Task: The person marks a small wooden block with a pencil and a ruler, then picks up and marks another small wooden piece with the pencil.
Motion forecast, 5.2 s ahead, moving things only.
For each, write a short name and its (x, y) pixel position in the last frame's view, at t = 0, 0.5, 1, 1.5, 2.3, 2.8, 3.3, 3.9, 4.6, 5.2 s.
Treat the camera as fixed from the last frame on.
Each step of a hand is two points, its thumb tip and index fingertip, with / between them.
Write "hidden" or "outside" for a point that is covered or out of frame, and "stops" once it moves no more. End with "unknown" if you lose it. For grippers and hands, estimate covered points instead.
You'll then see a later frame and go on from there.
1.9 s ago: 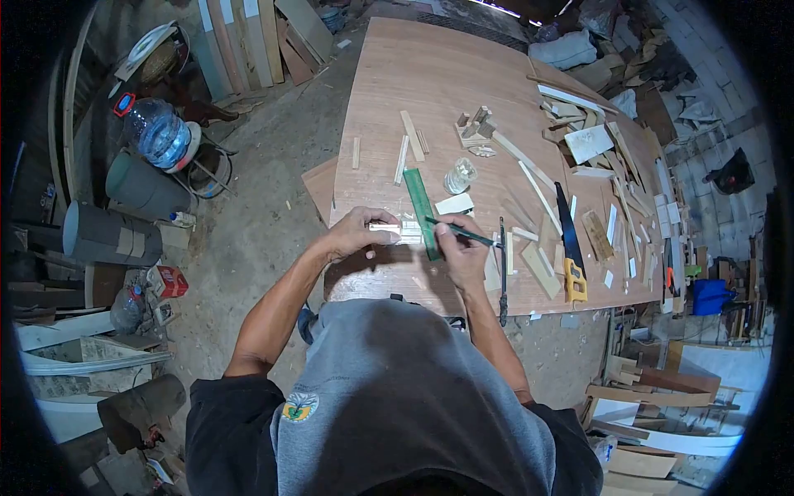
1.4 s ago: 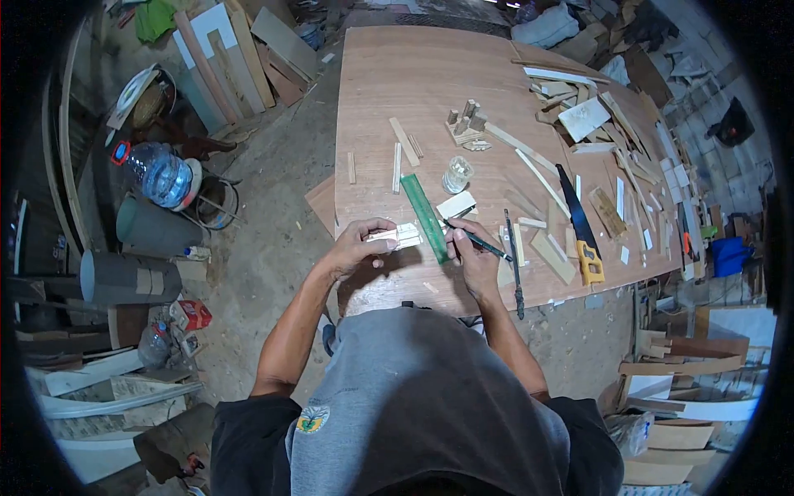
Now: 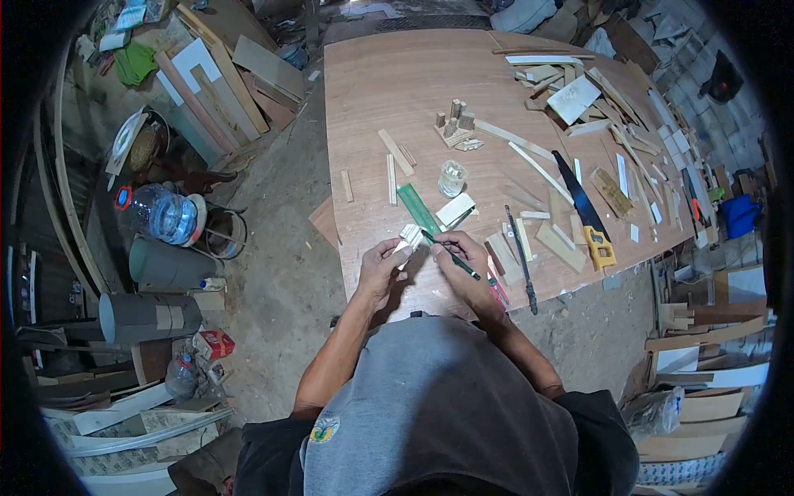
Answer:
small pale wooden block model: (407, 242) (405, 245) (407, 247) (408, 243) (401, 227) (395, 246) (388, 262) stops
dark green pencil: (452, 255) (446, 256) (467, 238) (449, 239) (426, 244) (448, 226) (423, 244) (419, 247) (431, 251) (430, 251)
left hand: (407, 249)/(405, 241) (408, 249)/(407, 242) (403, 253)/(406, 242) (407, 254)/(406, 222) (398, 232)/(407, 225) (377, 234)/(402, 226) (380, 244)/(405, 233) stops
right hand: (435, 249)/(435, 238) (430, 251)/(430, 241) (452, 233)/(448, 219) (430, 252)/(430, 221) (411, 254)/(419, 216) (427, 233)/(420, 222) (399, 258)/(395, 250) (397, 261)/(393, 255) (408, 262)/(404, 257) (408, 263)/(403, 256)

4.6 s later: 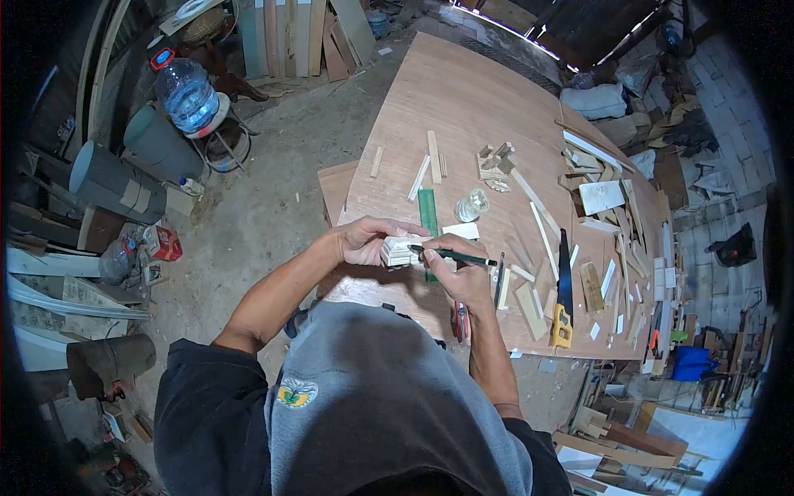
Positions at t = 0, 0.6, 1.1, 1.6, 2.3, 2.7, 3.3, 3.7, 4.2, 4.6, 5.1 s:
small pale wooden block model: (401, 250) (400, 251) (399, 252) (398, 251) (397, 251) (402, 248) (417, 209) (417, 211) (406, 202) (404, 201) (413, 214)
dark green pencil: (453, 255) (451, 255) (446, 258) (441, 258) (441, 258) (497, 252) (483, 270) (479, 272) (487, 268) (481, 263) (472, 259)
left hand: (402, 232)/(428, 235) (400, 232)/(426, 235) (401, 234)/(426, 236) (400, 232)/(425, 236) (398, 234)/(425, 237) (392, 228)/(421, 233) (416, 228)/(403, 177) (415, 229)/(403, 181) (388, 208)/(403, 198) (382, 204)/(399, 196) (398, 209)/(412, 211)
right hand: (428, 255)/(425, 249) (426, 256)/(424, 249) (421, 257)/(419, 249) (416, 260)/(415, 251) (417, 258)/(413, 251) (477, 241)/(471, 230) (473, 257)/(468, 246) (467, 257)/(463, 248) (475, 252)/(470, 242) (470, 246)/(464, 235) (458, 245)/(458, 231)

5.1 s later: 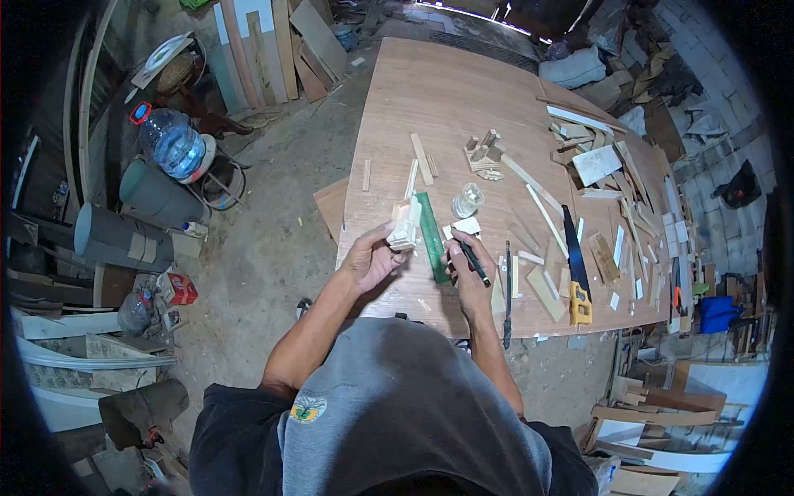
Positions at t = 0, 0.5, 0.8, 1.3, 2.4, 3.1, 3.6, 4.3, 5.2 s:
small pale wooden block model: (404, 223) (404, 248) (400, 267) (409, 283) (417, 277) (425, 279) (432, 274) (425, 276) (418, 288)
dark green pencil: (470, 257) (464, 269) (463, 276) (455, 274) (458, 276) (468, 286) (475, 282) (488, 278) (480, 296)
left hand: (389, 221)/(403, 220) (399, 241)/(406, 243) (394, 251)/(405, 257) (393, 268)/(418, 265) (399, 256)/(412, 271) (412, 300)/(397, 251) (418, 288)/(418, 259) (407, 289)/(406, 265) (416, 304)/(423, 275)
right hand: (453, 245)/(452, 232) (446, 261)/(447, 249) (445, 269)/(449, 251) (438, 270)/(438, 248) (440, 272)/(445, 254) (451, 277)/(458, 259) (459, 272)/(466, 255) (487, 268)/(480, 249) (457, 285)/(456, 281)

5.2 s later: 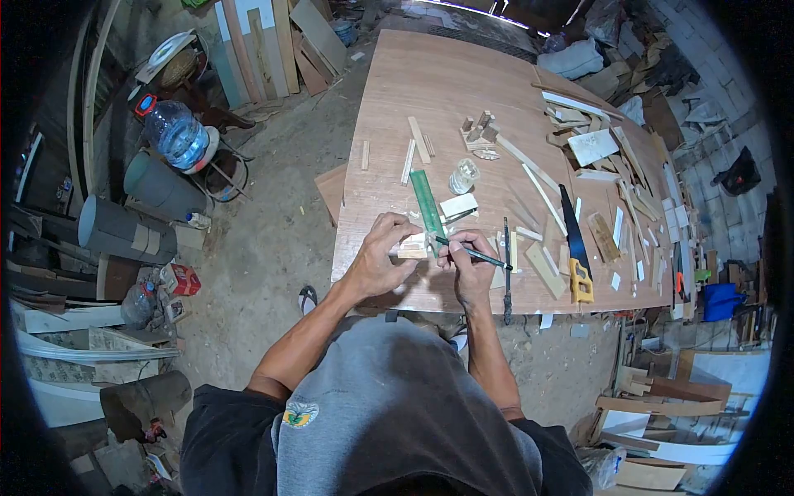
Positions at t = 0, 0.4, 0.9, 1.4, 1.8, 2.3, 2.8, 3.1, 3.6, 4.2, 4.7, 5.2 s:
small pale wooden block model: (413, 246) (421, 240) (410, 232) (390, 236) (391, 235) (388, 239) (389, 238) (389, 235) (388, 233) (389, 239) stops
dark green pencil: (474, 253) (480, 254) (482, 259) (458, 294) (457, 294) (455, 297) (450, 298) (448, 298) (448, 298) (446, 300) (445, 299) (427, 262)
left hand: (411, 262)/(417, 232) (411, 257)/(417, 229) (398, 245)/(398, 220) (380, 239)/(378, 225) (378, 236)/(381, 222) (376, 243)/(377, 227) (377, 243)/(377, 225) (378, 239)/(377, 222) (378, 241)/(376, 220) (375, 247)/(375, 231) (373, 255)/(374, 232) (366, 243)/(361, 235)
right hand: (451, 241)/(450, 238) (460, 242)/(457, 237) (463, 250)/(460, 245) (444, 287)/(442, 280) (445, 290)/(445, 282) (442, 293)/(442, 287) (437, 294)/(438, 288) (435, 294)/(436, 288) (438, 296)/(438, 290) (435, 297)/(436, 291) (434, 297)/(436, 290) (430, 278)/(440, 279)

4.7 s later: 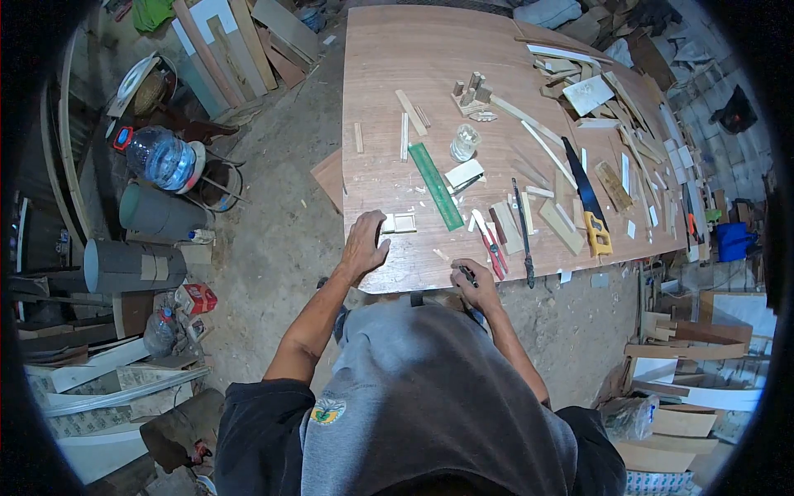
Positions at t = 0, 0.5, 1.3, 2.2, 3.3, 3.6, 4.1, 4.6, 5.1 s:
small pale wooden block model: (398, 223) (399, 222) (399, 223) (390, 235) (384, 244) (381, 238) (391, 226) (394, 216) (392, 218)
dark green pencil: (468, 274) (442, 238) hidden (439, 248) (439, 248) (443, 237) (474, 232) (456, 231) (451, 230)
left hand: (385, 240)/(382, 216) (376, 229)/(369, 221) (373, 243)/(365, 229) (364, 240)/(378, 224) (377, 250)/(380, 226) (380, 243)/(370, 217) (394, 234)/(382, 200) (397, 232)/(386, 188) (396, 230)/(379, 187)
right hand: (455, 273)/(455, 265) (447, 253)/(458, 253) (413, 238)/(406, 208) (401, 244)/(376, 224) (434, 226)/(434, 205) (447, 249)/(456, 248) (454, 222)/(449, 213) (418, 220)/(417, 213) (414, 224)/(416, 216)

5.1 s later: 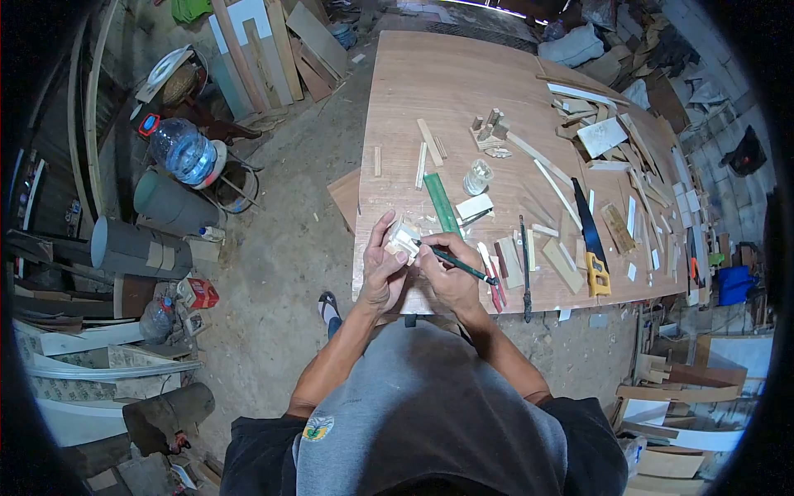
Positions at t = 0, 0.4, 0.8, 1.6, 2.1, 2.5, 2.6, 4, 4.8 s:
small pale wooden block model: (402, 243) (402, 244) (403, 244) (400, 246) (399, 247) (397, 248) (398, 247) (387, 253) (386, 258)
dark green pencil: (455, 260) (452, 265) (454, 265) (450, 263) (450, 265) (446, 267) (446, 264) (443, 270) (440, 276)
left hand: (405, 255)/(393, 213) (406, 254)/(395, 213) (407, 256)/(395, 215) (404, 257)/(393, 218) (402, 256)/(391, 219) (400, 260)/(391, 222) (402, 260)/(388, 219) (408, 270)/(356, 230) (405, 273)/(355, 236)
right hand: (422, 251)/(425, 244) (419, 254)/(422, 247) (420, 253)/(422, 247) (416, 253)/(419, 248) (416, 255)/(417, 249) (414, 256)/(416, 253) (417, 256)/(418, 252) (412, 259)/(418, 252) (408, 266)/(414, 260)

